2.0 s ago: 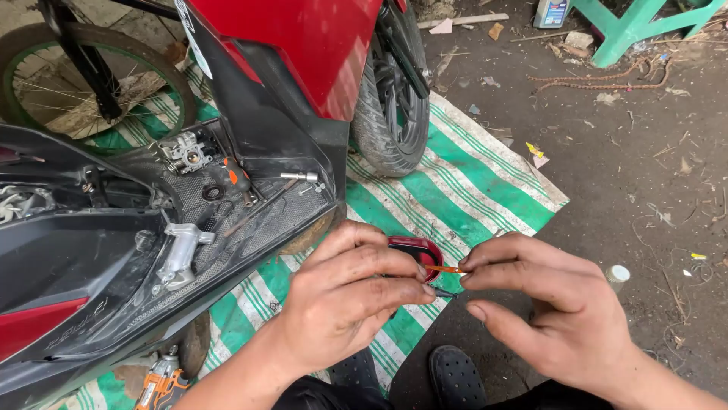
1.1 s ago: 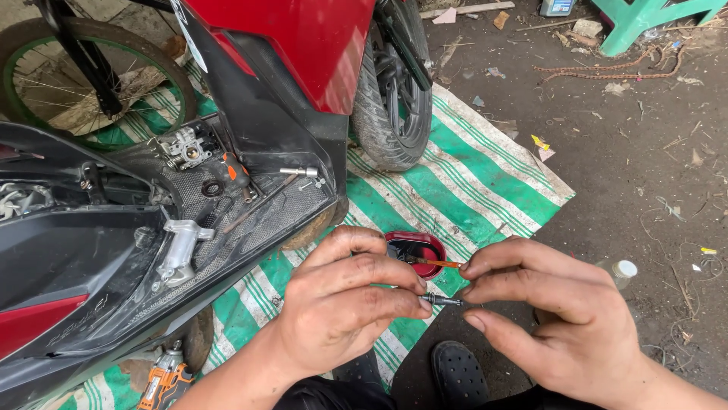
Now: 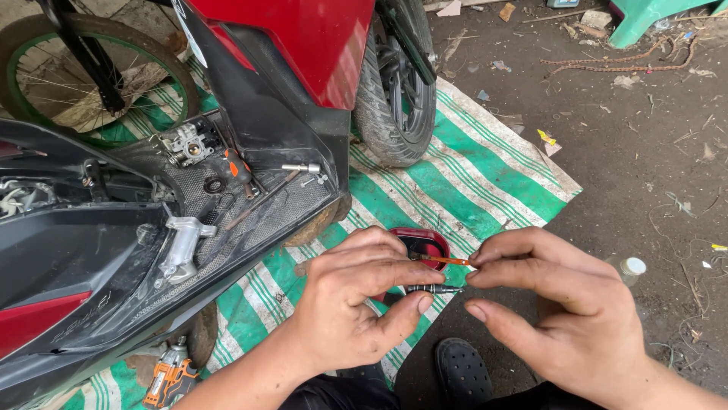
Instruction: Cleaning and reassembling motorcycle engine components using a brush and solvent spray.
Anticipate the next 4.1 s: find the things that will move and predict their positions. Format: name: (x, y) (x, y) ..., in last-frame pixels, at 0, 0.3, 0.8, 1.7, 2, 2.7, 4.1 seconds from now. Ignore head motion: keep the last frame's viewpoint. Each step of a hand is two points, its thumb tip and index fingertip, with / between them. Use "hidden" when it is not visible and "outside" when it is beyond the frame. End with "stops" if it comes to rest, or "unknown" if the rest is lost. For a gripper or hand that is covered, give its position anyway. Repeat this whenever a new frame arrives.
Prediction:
small black and silver ridged metal valve pin: (435, 289) (438, 296) (441, 299) (348, 229) (337, 226) (320, 233) (419, 216)
orange-handled paintbrush: (441, 260) (441, 260) (441, 260) (434, 261) (443, 246) (435, 258) (615, 306)
left hand: (431, 294)/(440, 276) (438, 297)/(445, 286) (449, 315)/(445, 287) (353, 230)/(348, 224) (344, 229)/(341, 222) (325, 235)/(325, 228) (411, 222)/(417, 212)
right hand: (469, 307)/(469, 285) (471, 309)/(466, 291) (469, 308)/(467, 293) (446, 267)/(469, 258) (444, 253)/(449, 255) (441, 260)/(441, 258) (667, 326)/(710, 359)

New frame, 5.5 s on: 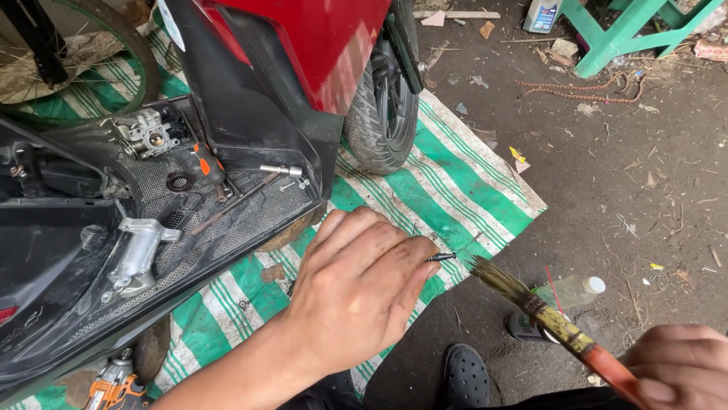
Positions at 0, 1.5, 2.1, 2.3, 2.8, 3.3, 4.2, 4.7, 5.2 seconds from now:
small black and silver ridged metal valve pin: (439, 257) (450, 267) (440, 265) (446, 270) (444, 268) (444, 268) (447, 271) (443, 274) (434, 271)
orange-handled paintbrush: (574, 339) (560, 349) (578, 349) (549, 345) (576, 348) (549, 341) (578, 339) (572, 341) (624, 338)
left hand: (434, 261)/(431, 252) (445, 272)/(441, 259) (430, 261)/(443, 254) (439, 266)/(448, 260) (437, 267)/(445, 259) (433, 266)/(444, 254) (436, 276)/(447, 255) (434, 281)/(447, 258) (426, 267)/(443, 254)
right hand: (627, 379)/(638, 378) (565, 365)/(619, 398) (607, 376)/(639, 398) (564, 362)/(629, 396) (598, 366)/(643, 398) (561, 358)/(620, 377) (636, 379)/(649, 368) (614, 375)/(630, 354) (674, 373)/(687, 371)

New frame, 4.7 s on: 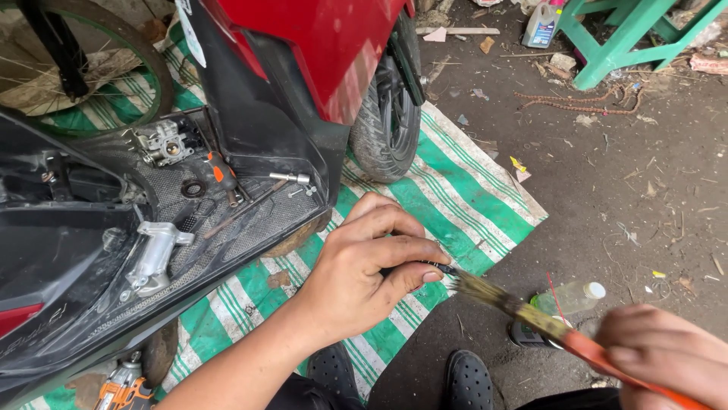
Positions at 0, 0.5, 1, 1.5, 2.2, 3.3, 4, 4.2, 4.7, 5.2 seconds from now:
orange-handled paintbrush: (569, 339) (623, 342) (612, 359) (587, 360) (583, 335) (582, 324) (602, 308) (590, 312) (621, 314) (626, 228)
left hand: (435, 275)/(448, 255) (429, 264)/(444, 252) (430, 263)/(443, 250) (434, 267)/(448, 253) (439, 262)/(447, 249) (445, 263)/(451, 250) (447, 263)/(452, 250) (447, 263)/(453, 250) (448, 265)/(451, 251) (390, 258)/(390, 259)
right hand: (610, 372)/(624, 352) (673, 376)/(685, 374) (642, 367)/(670, 395) (615, 378)/(648, 399) (645, 387)/(621, 344) (630, 352)/(600, 318) (650, 336)/(621, 302) (649, 340)/(615, 306) (675, 347)/(642, 309) (653, 226)/(637, 217)

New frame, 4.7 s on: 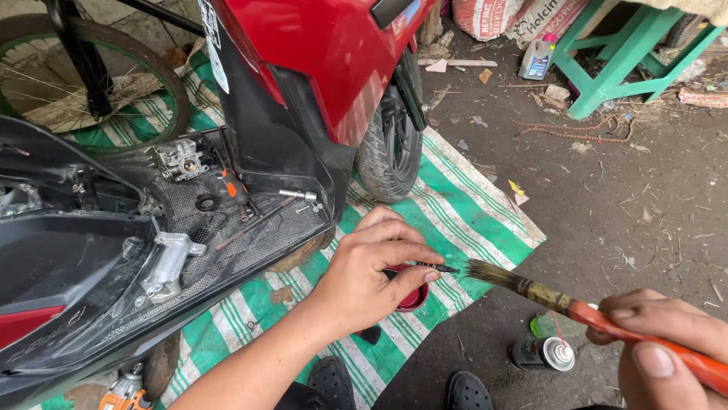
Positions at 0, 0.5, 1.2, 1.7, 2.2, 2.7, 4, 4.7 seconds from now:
small black and silver ridged metal valve pin: (440, 268) hidden hidden hidden hidden (429, 221) (487, 298) (491, 294)
orange-handled paintbrush: (597, 320) (606, 244) (602, 284) (598, 268) (599, 259) (641, 248) (602, 360) (585, 363)
left hand: (439, 273)/(442, 260) (389, 275)/(389, 276) (378, 288)/(377, 290) (372, 288)/(375, 287) (378, 278)/(385, 282) (438, 229)/(440, 224) (480, 305)/(480, 294) (484, 302)/(486, 292)
right hand: (645, 349)/(616, 316) (630, 242)/(616, 234) (644, 294)/(625, 282) (631, 272)/(616, 263) (602, 259)/(596, 252) (636, 240)/(618, 232) outside/(627, 361) outside/(617, 365)

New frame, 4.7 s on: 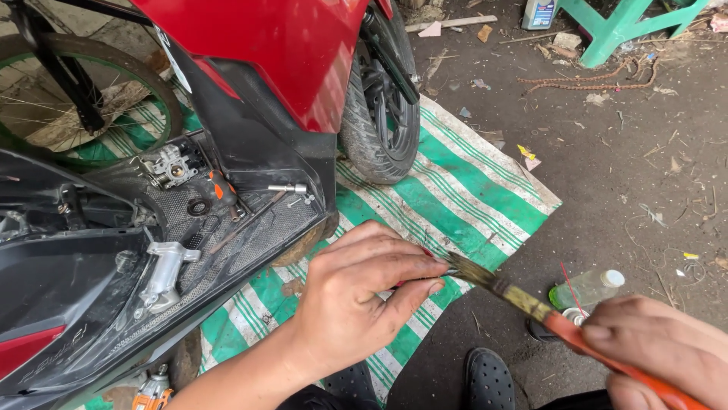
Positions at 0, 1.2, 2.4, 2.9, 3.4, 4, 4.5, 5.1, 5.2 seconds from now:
small black and silver ridged metal valve pin: (448, 272) (438, 267) (442, 271) (426, 269) (423, 270) (426, 263) (423, 267) (418, 250) (417, 245)
orange-handled paintbrush: (569, 333) (583, 348) (594, 324) (602, 299) (605, 307) (607, 301) (605, 298) (591, 264) (577, 250)
left hand: (440, 281)/(444, 270) (439, 275)/(438, 261) (439, 279)/(440, 271) (421, 268)/(426, 259) (414, 264)/(420, 261) (428, 277)/(415, 259) (422, 270)/(414, 265) (428, 257)/(422, 245) (424, 256)/(419, 243)
right hand: (628, 391)/(602, 333) (615, 384)/(609, 352) (630, 359)/(610, 326) (620, 322)/(604, 288) (619, 330)/(598, 296) (622, 322)/(606, 288) (624, 320)/(607, 285) (614, 283)/(595, 258) (596, 263)/(583, 247)

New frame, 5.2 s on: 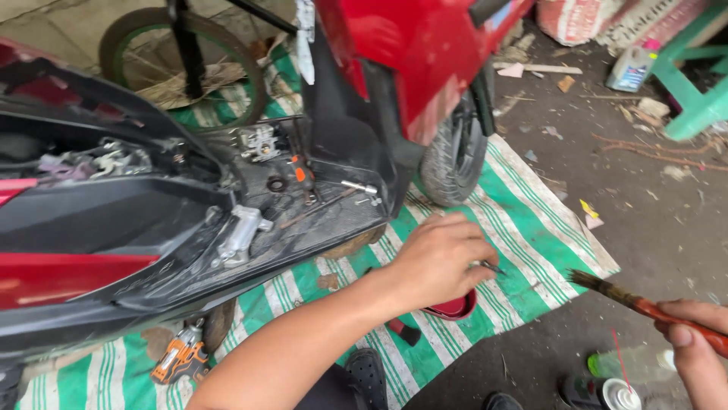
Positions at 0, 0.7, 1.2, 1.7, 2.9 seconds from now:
orange-handled paintbrush: (654, 311) (586, 294) (591, 298) (583, 296) (445, 301)
left hand: (492, 278)/(490, 264) (288, 182)/(286, 175) (328, 181)/(328, 174) (338, 186)/(338, 182) (468, 363)/(464, 337)
right hand: (676, 328)/(660, 310) (586, 300)/(575, 292) (589, 301)/(581, 291) (577, 298)/(570, 289) (453, 333)/(445, 316)

